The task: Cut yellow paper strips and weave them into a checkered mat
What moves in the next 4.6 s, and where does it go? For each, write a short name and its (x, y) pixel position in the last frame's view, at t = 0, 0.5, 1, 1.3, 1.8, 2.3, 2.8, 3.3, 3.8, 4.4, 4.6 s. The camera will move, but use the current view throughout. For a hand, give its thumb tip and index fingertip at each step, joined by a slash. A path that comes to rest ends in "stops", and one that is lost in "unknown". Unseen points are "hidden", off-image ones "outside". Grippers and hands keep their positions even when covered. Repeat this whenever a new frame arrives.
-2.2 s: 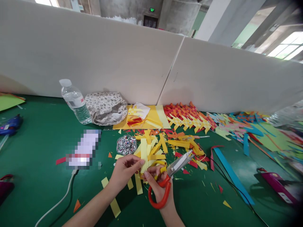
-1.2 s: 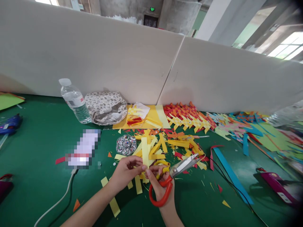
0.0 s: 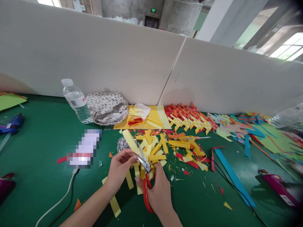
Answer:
red and yellow handled scissors: (148, 169) (148, 170) (149, 171) (149, 171) (148, 171) (148, 172) (149, 172) (149, 172) (155, 172) (165, 174) (165, 173)
small stack of pale yellow paper strips: (132, 144) (133, 144) (132, 144) (134, 143) (130, 147) (132, 148) (134, 150) (136, 154) (142, 157) (147, 158) (147, 158)
left hand: (138, 156)/(135, 155) (138, 157)/(136, 154) (138, 156)/(136, 154) (138, 155)/(138, 153) (136, 154)/(135, 155) (138, 155)/(137, 155) (140, 159)/(139, 157) (143, 161)/(141, 161) (147, 167)/(144, 165) (149, 167)/(144, 167) (147, 164)/(145, 166)
right hand: (141, 177)/(150, 167) (143, 178)/(150, 172) (143, 177)/(151, 177) (143, 176)/(151, 178) (143, 178)/(150, 175) (142, 179)/(150, 178) (143, 180)/(150, 176) (144, 180)/(150, 177) (146, 177)/(152, 172) (147, 174)/(156, 174) (147, 175)/(156, 174)

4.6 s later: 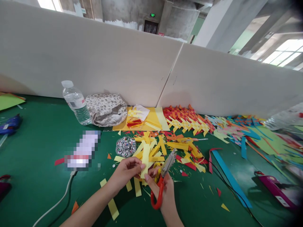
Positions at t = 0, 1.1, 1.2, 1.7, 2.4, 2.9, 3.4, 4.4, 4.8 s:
red and yellow handled scissors: (163, 174) (170, 172) (170, 172) (163, 174) (157, 176) (160, 174) (149, 171) stops
small stack of pale yellow paper strips: (145, 160) (150, 159) (150, 159) (146, 160) (138, 164) (141, 162) (136, 157) (138, 160) (139, 161)
left hand: (145, 165)/(144, 167) (147, 176)/(147, 168) (147, 175)/(147, 167) (146, 168)/(143, 166) (137, 155)/(136, 156) (142, 164)/(141, 159) (137, 158)/(134, 154) (139, 159)/(136, 156) (139, 162)/(136, 157)
right hand: (145, 176)/(154, 175) (152, 172)/(159, 173) (152, 172)/(159, 173) (144, 178)/(154, 176) (140, 181)/(149, 179) (142, 177)/(151, 177) (140, 178)/(151, 167) (141, 180)/(149, 176) (141, 181)/(149, 175)

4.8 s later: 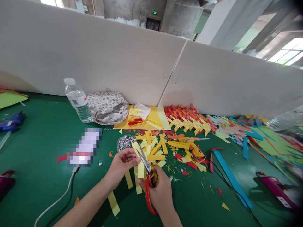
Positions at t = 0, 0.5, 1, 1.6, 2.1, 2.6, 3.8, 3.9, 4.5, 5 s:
red and yellow handled scissors: (149, 171) (149, 172) (149, 172) (148, 172) (148, 173) (149, 173) (149, 173) (149, 173) (164, 171) (167, 172)
small stack of pale yellow paper strips: (140, 159) (139, 160) (140, 160) (139, 165) (139, 168) (140, 168) (140, 173) (140, 173) (144, 169) (144, 170)
left hand: (140, 160)/(137, 155) (140, 160)/(138, 154) (137, 154)/(136, 152) (139, 155)/(136, 158) (140, 158)/(139, 160) (141, 158)/(139, 161) (143, 163)/(140, 163) (143, 164)/(141, 164) (145, 162)/(142, 162) (142, 156)/(139, 162)
right hand: (142, 179)/(150, 174) (143, 178)/(149, 176) (143, 179)/(150, 178) (142, 180)/(149, 178) (146, 180)/(149, 175) (147, 181)/(150, 176) (148, 181)/(151, 180) (148, 181)/(152, 180) (144, 177)/(154, 176) (147, 179)/(156, 177)

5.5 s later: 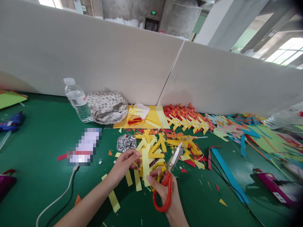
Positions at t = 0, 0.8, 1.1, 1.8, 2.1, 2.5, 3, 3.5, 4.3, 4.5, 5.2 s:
red and yellow handled scissors: (169, 170) (169, 162) (172, 159) (170, 170) (161, 170) (156, 174) stops
small stack of pale yellow paper strips: (146, 166) (139, 180) (143, 171) (143, 155) (137, 151) (139, 152) (139, 152) stops
left hand: (140, 153)/(141, 158) (146, 174)/(140, 175) (144, 174)/(143, 174) (148, 165)/(147, 166) (145, 160)/(144, 161) (145, 163)/(144, 163) (145, 164)/(144, 164) (143, 159)/(143, 160) stops
right hand: (149, 177)/(159, 175) (150, 168)/(158, 166) (153, 170)/(161, 166) (150, 169)/(158, 172) (155, 179)/(163, 170) (150, 185)/(159, 175) (149, 185)/(159, 179) (152, 184)/(161, 175) (148, 187)/(159, 182) (150, 187)/(160, 185) (150, 184)/(163, 188)

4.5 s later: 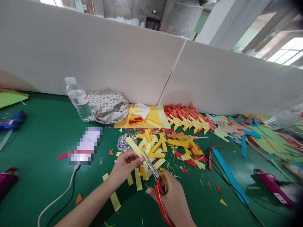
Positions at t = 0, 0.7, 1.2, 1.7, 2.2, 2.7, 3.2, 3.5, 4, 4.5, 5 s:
red and yellow handled scissors: (157, 175) (158, 175) (163, 168) (159, 172) (166, 164) (163, 167) (156, 174) (156, 174) (156, 176) (160, 172) (159, 140)
small stack of pale yellow paper strips: (136, 149) (138, 150) (143, 155) (142, 153) (143, 156) (144, 159) (144, 161) (145, 161) (145, 164) (146, 165) (145, 166)
left hand: (144, 159)/(144, 160) (145, 160)/(144, 161) (149, 165)/(145, 162) (146, 158)/(145, 158) (148, 161)/(146, 164) (145, 158)/(143, 164) (147, 163)/(145, 166) (148, 163)/(147, 165) (148, 164)/(146, 167) (148, 166)/(145, 168) (138, 164)/(134, 167)
right hand: (150, 186)/(160, 185) (151, 184)/(164, 187) (159, 174)/(164, 172) (154, 180)/(160, 177) (151, 169)/(159, 167) (150, 174)/(158, 171) (150, 185)/(159, 178) (151, 184)/(159, 181) (152, 186)/(160, 185) (153, 179)/(163, 183) (156, 146)/(159, 147)

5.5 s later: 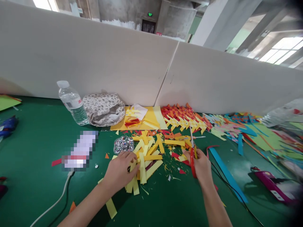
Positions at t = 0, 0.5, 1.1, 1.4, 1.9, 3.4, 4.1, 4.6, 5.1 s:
red and yellow handled scissors: (193, 146) (200, 155) (196, 152) (185, 166) (161, 184) (178, 164) stops
small stack of pale yellow paper strips: (143, 169) (135, 168) (123, 166) (122, 173) stops
golden yellow paper strip: hidden hidden (181, 142) (162, 166) (136, 180) (106, 180) (108, 179) (122, 179) (131, 169)
golden yellow paper strip: hidden hidden hidden hidden hidden hidden (183, 145) (148, 160) (153, 147)
left hand: (137, 164)/(137, 162) (131, 185)/(142, 182) (143, 176)/(151, 170) (158, 178)/(157, 164) (141, 175)/(139, 168) (110, 182)/(112, 170) (111, 181)/(114, 169) (124, 171)/(124, 171) (136, 152)/(134, 155)
right hand: (185, 151)/(188, 155) (194, 160)/(195, 159) (188, 156)/(192, 156) (168, 171)/(175, 170) (142, 195)/(150, 182) (196, 154)/(196, 147) (185, 151)/(184, 143) (154, 162)/(158, 166) (156, 148)/(156, 146)

